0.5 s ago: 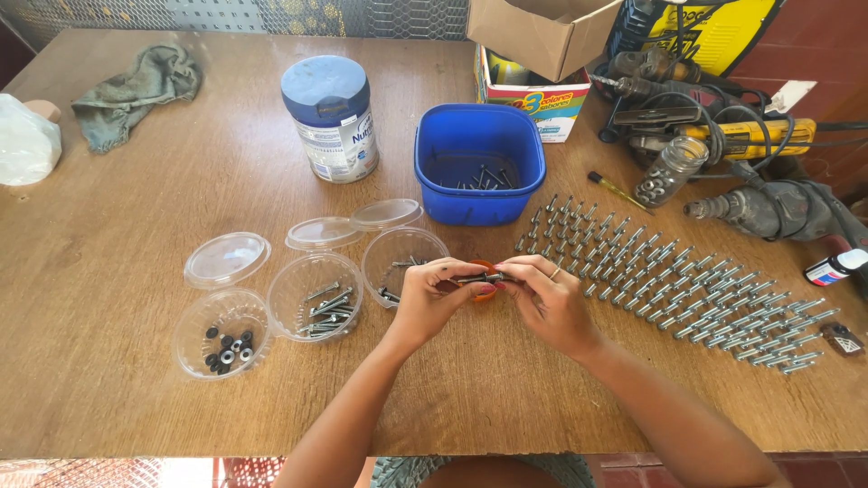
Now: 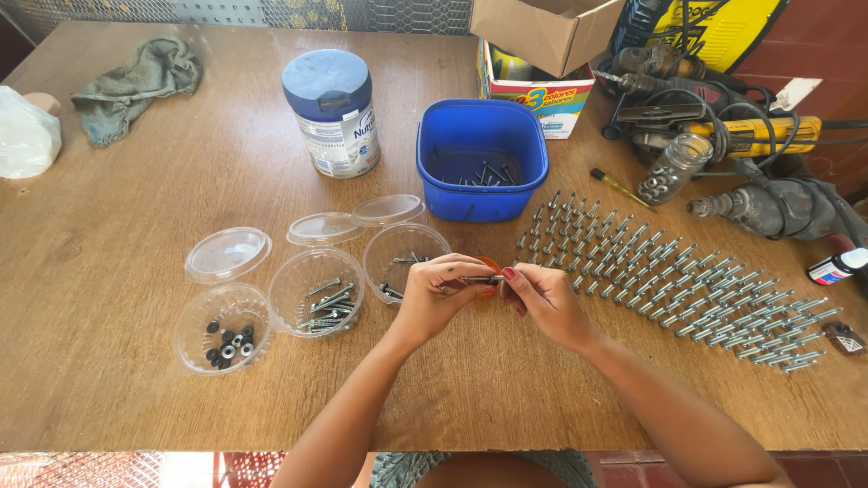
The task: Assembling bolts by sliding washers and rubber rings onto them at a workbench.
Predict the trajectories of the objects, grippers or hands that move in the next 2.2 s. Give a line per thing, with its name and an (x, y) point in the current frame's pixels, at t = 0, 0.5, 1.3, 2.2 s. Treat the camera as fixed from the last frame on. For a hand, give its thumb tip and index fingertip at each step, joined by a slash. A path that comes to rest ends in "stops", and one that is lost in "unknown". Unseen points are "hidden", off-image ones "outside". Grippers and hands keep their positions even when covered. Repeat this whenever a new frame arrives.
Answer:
left hand: (497, 286)/(495, 270) (493, 286)/(490, 270) (490, 283)/(486, 266) (497, 291)/(492, 250)
right hand: (508, 269)/(508, 305) (499, 285)/(499, 274) (504, 280)/(507, 268) (510, 263)/(506, 299)

